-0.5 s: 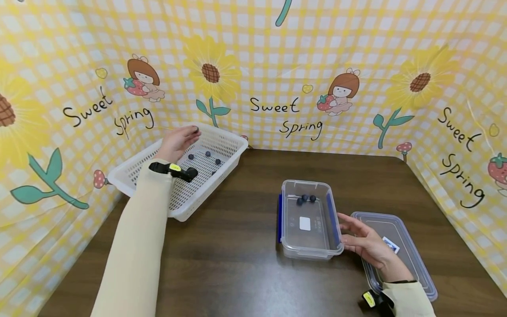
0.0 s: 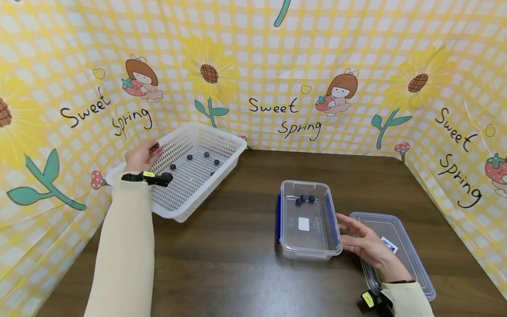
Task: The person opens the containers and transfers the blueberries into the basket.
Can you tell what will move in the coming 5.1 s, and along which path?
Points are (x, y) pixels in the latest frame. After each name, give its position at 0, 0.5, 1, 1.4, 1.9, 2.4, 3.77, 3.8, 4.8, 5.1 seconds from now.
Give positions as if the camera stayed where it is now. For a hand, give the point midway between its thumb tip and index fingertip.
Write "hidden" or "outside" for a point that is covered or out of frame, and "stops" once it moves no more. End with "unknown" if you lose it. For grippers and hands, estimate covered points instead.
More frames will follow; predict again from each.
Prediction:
blueberry: (156, 145) (151, 153) (208, 175) stops
blueberry: (298, 203) (298, 203) (298, 203) (298, 203) (298, 203) (298, 203) (298, 203) (298, 203) (321, 219) (323, 220)
left hand: (151, 141) (145, 150) (153, 151) (172, 143) (211, 135) (257, 153) (294, 192) (294, 193) (314, 216) (317, 218)

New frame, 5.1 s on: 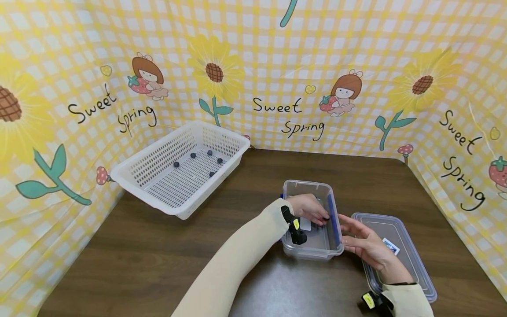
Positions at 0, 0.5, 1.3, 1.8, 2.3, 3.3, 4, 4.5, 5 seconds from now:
blueberry: (325, 220) (323, 203) (274, 161) (212, 146) (178, 156) (215, 163) stops
left hand: (319, 218) (316, 201) (266, 158) (206, 144) (173, 152) (203, 141) (265, 158) (293, 178) (300, 189)

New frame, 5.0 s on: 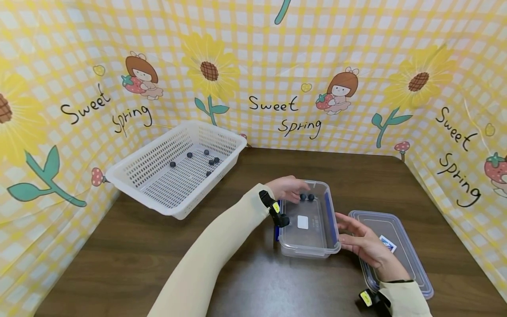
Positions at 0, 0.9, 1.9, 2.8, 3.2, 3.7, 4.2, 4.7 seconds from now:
blueberry: (303, 196) (318, 206) hidden (322, 215) (321, 205) (303, 176) (257, 150) (194, 138)
left hand: (297, 188) (309, 200) (313, 206) (315, 210) (314, 201) (296, 174) (250, 148) (189, 136)

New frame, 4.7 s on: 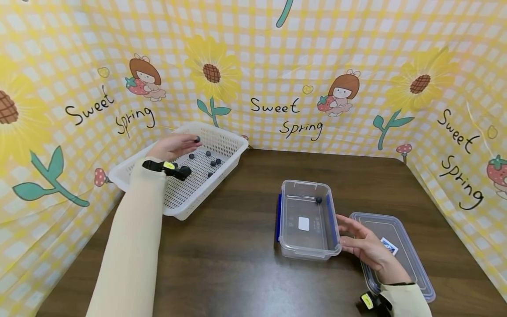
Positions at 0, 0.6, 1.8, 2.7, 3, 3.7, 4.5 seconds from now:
blueberry: (196, 139) (167, 162) hidden (191, 162) stops
left hand: (191, 137) (162, 156) (216, 140) (297, 186) (306, 194) (316, 201) (314, 191)

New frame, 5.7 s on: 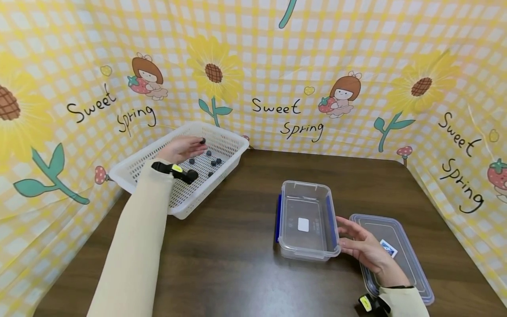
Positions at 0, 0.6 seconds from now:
blueberry: (202, 141) (163, 156)
left hand: (199, 140) (158, 152)

